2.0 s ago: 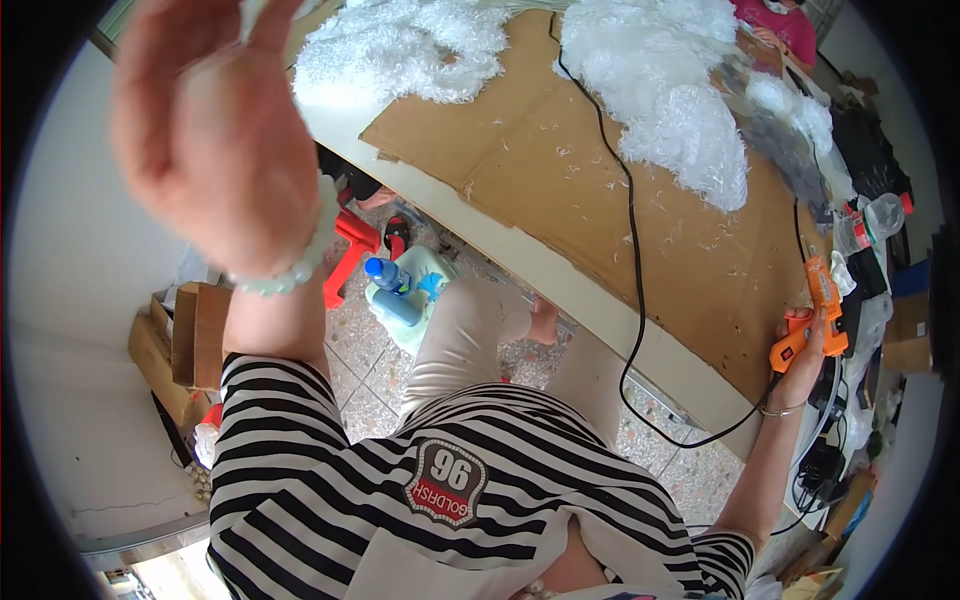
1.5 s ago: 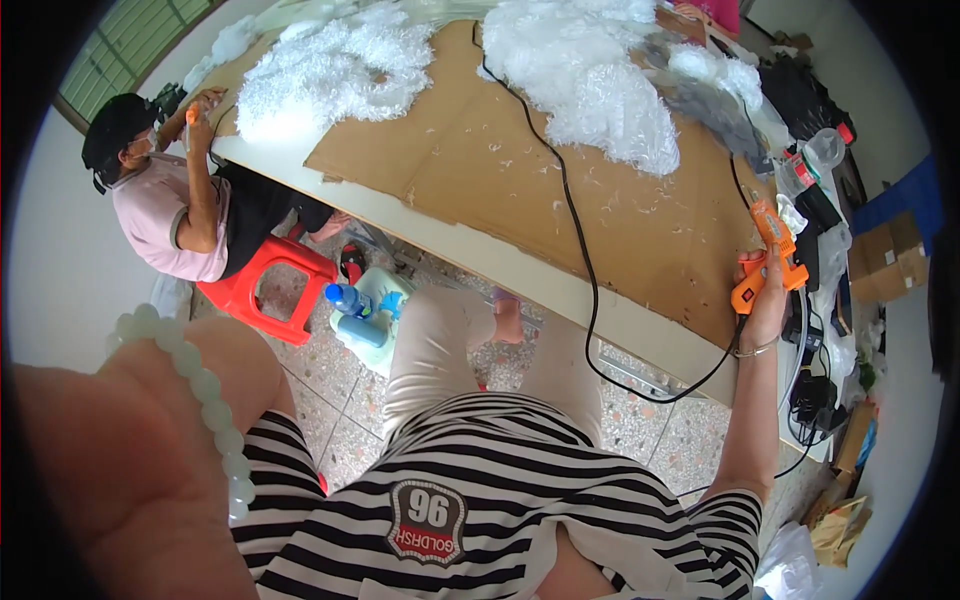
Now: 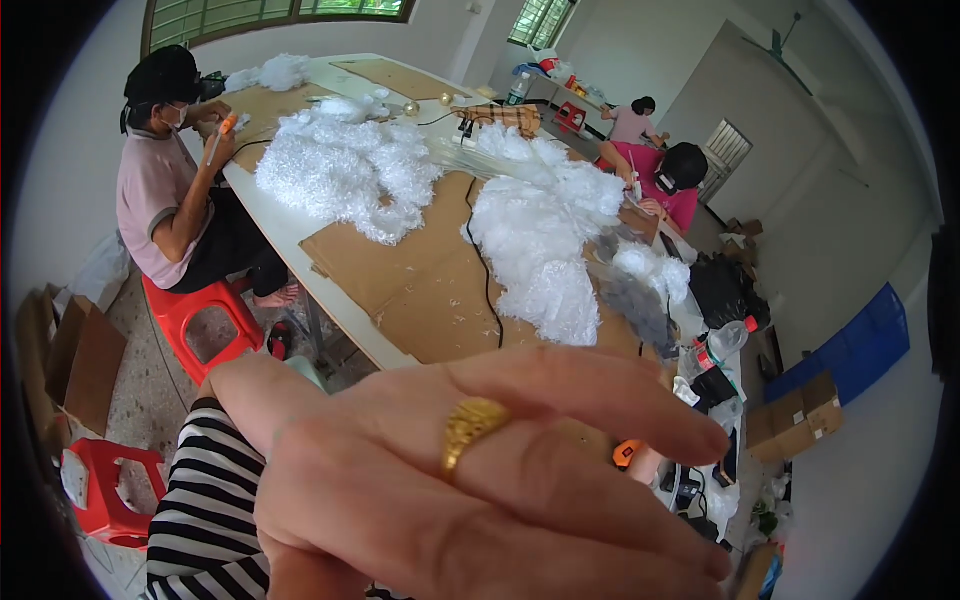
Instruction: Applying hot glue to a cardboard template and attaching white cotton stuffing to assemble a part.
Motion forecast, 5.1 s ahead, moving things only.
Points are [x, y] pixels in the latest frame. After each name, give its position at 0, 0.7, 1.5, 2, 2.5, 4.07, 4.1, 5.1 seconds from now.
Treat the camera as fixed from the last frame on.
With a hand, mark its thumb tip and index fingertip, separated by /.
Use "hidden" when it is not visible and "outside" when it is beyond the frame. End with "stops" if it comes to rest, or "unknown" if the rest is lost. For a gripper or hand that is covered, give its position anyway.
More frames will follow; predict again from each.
orange hot glue gun: [630, 451] [655, 418] stops
white ribbed wing-shaped fabric piece: hidden hidden [620, 288] [583, 329] [588, 404] [578, 407] [574, 410] [563, 414]
left hand: [152, 542]/[241, 562] [197, 516]/[337, 536] [610, 259]/[606, 256] [585, 293]/[583, 284] [548, 374]/[576, 378] [538, 408]/[542, 405] [533, 407]/[536, 401] [567, 401]/[587, 386]

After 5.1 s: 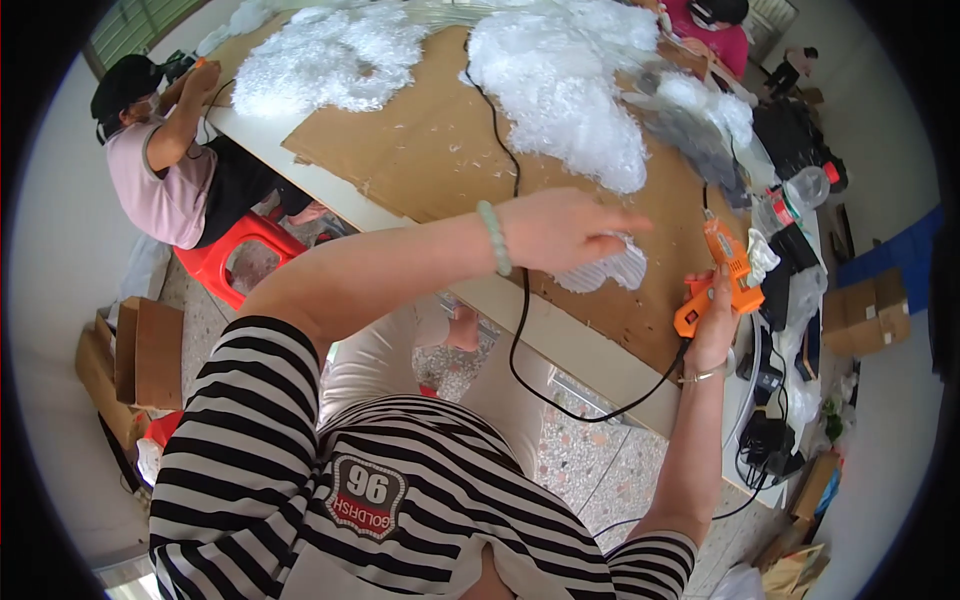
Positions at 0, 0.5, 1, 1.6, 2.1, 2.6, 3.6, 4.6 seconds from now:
white ribbed wing-shaped fabric piece: [603, 267] [592, 253] stops
sheer grey mesh piece: hidden hidden hidden [691, 136] [634, 204] [598, 249] [601, 250] [592, 244]
left hand: [609, 250]/[635, 231] [557, 224]/[582, 224] [671, 164]/[671, 158] [679, 147]/[677, 125] [585, 187]/[604, 185] [549, 258]/[575, 252] [548, 260]/[578, 253] [535, 270]/[562, 257]

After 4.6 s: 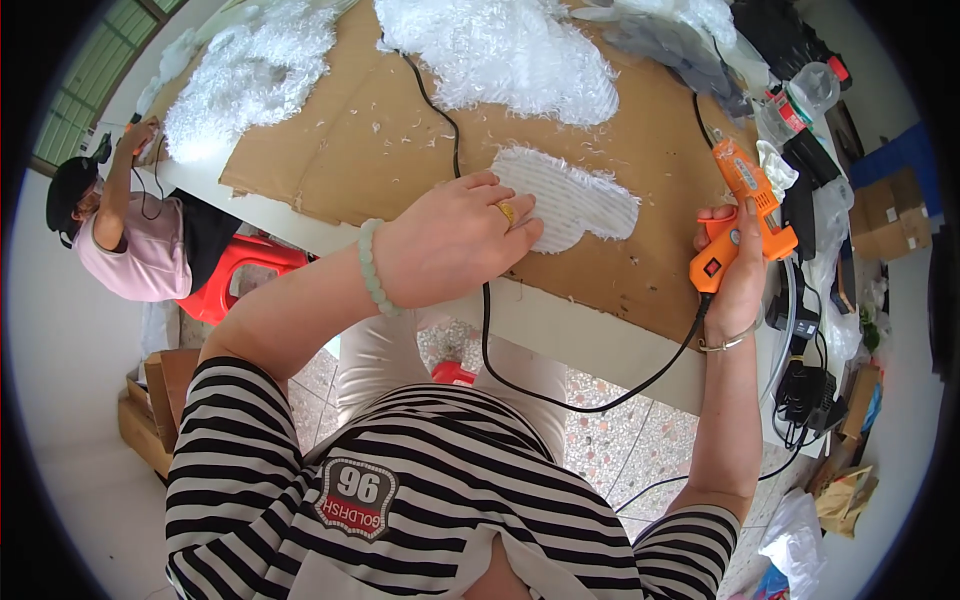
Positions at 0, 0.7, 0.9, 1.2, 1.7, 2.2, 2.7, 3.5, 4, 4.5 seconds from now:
orange hot glue gun: [754, 210] [752, 208] [753, 208] [707, 141] [675, 137] [672, 138] [715, 140] [690, 145] [698, 139] [666, 148]
left hand: [499, 247]/[528, 223] [516, 250]/[536, 232] [512, 177]/[511, 162] [530, 175]/[516, 147] [522, 170]/[521, 150] [512, 170]/[516, 155] [510, 171]/[513, 155] [506, 168]/[512, 161] [506, 163]/[511, 158] [509, 167]/[510, 153]
right hand: [751, 200]/[721, 207] [750, 202]/[722, 211] [753, 199]/[723, 207] [715, 140]/[680, 156] [673, 133]/[646, 131] [666, 136]/[644, 134] [707, 135]/[680, 137] [681, 140]/[658, 137] [690, 141]/[659, 138] [657, 148]/[633, 153]

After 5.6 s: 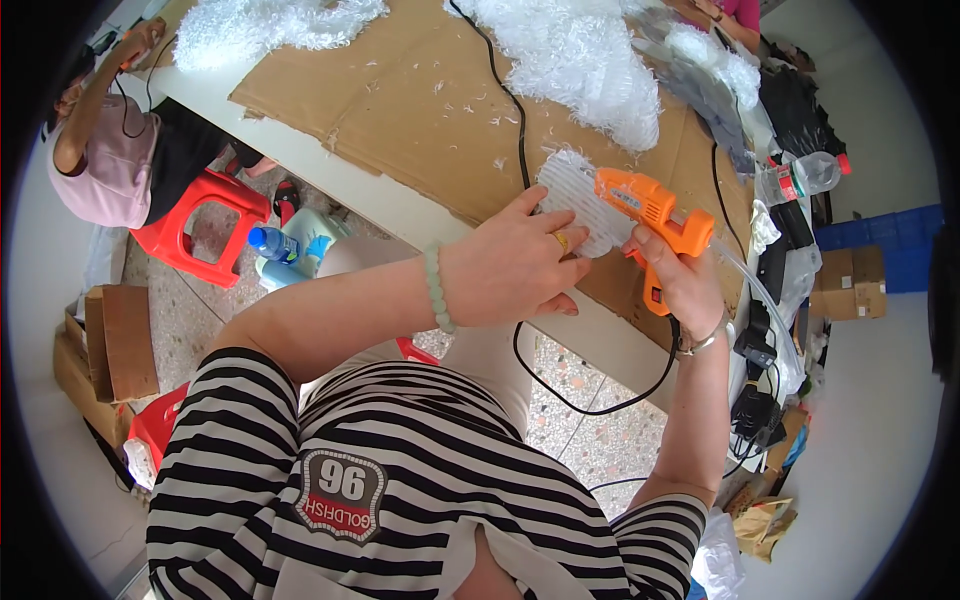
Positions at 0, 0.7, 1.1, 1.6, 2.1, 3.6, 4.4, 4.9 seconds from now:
orange hot glue gun: [654, 214] [658, 222] [680, 249] [686, 259] [703, 265] [701, 234] [713, 251] [716, 262]
white ribbed wing-shaped fabric piece: [582, 201] [585, 200] [587, 199] hidden hidden [599, 203] [596, 219] [596, 219]
right hand: [640, 232]/[636, 231] [640, 241]/[645, 240] [662, 264]/[665, 262] [672, 274]/[671, 265] [687, 280]/[689, 276] [699, 241]/[675, 259] [722, 257]/[689, 271] [722, 265]/[687, 280]

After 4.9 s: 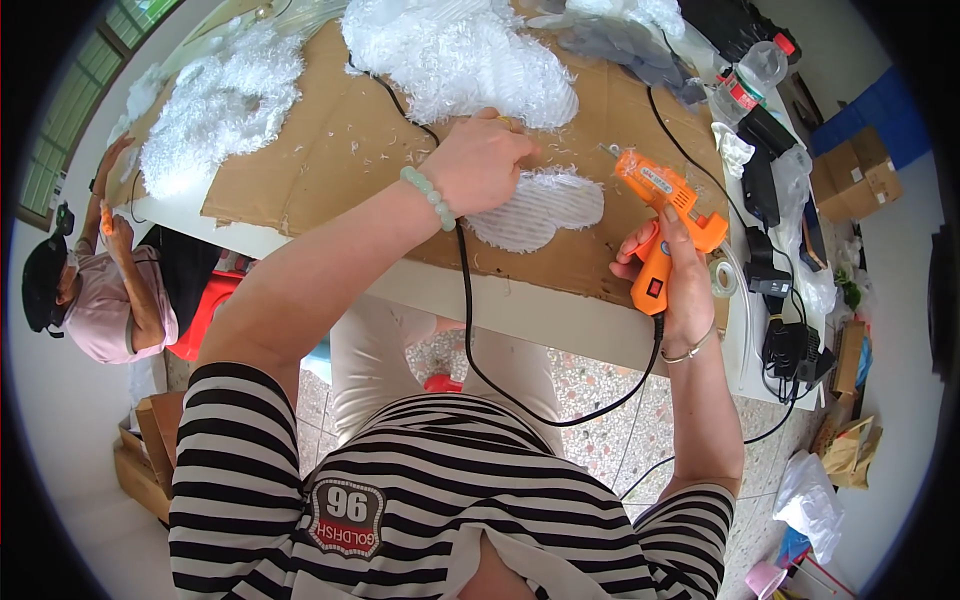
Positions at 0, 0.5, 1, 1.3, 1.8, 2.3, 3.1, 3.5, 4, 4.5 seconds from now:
orange hot glue gun: [669, 204] [676, 224] [674, 240] [659, 232] [662, 230] [679, 243] [570, 182] [567, 183] [560, 196] [571, 215]
left hand: [511, 160]/[533, 157] [525, 192]/[544, 192] [509, 192]/[545, 180] [528, 273]/[552, 244] [533, 284]/[550, 248] [537, 286]/[547, 254] [494, 298]/[492, 254] [496, 295]/[490, 256] [488, 300]/[490, 254] [475, 284]/[466, 252]
right hand: [675, 205]/[647, 235] [678, 230]/[653, 253] [674, 244]/[655, 266] [647, 238]/[641, 261] [649, 241]/[645, 258] [668, 255]/[665, 271] [557, 208]/[562, 202] [556, 208]/[565, 209] [550, 223]/[562, 226] [559, 244]/[571, 246]

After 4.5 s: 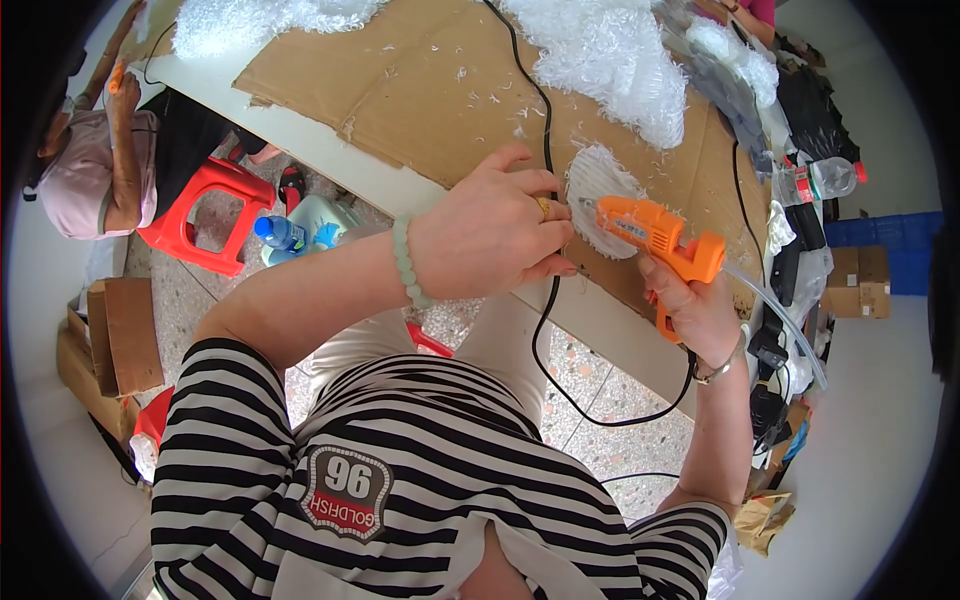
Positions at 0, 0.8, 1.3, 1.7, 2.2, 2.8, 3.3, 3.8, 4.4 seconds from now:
orange hot glue gun: [660, 240] [666, 214] [665, 211] [686, 243] [672, 244] [668, 246] [654, 244] [659, 259] [673, 280]
left hand: [552, 270]/[556, 236] [568, 127]/[581, 124] [580, 144]/[581, 143] [595, 153]/[598, 153] [570, 158]/[570, 157] [581, 150]/[586, 146] [560, 192]/[565, 185] [576, 192]/[574, 187] [592, 188]/[584, 186]
right hand: [642, 262]/[646, 265] [648, 233]/[651, 235] [645, 234]/[648, 237] [666, 263]/[665, 263] [654, 268]/[652, 266] [650, 273]/[649, 270] [637, 270]/[640, 266] [641, 282]/[645, 285] [656, 303]/[659, 307]

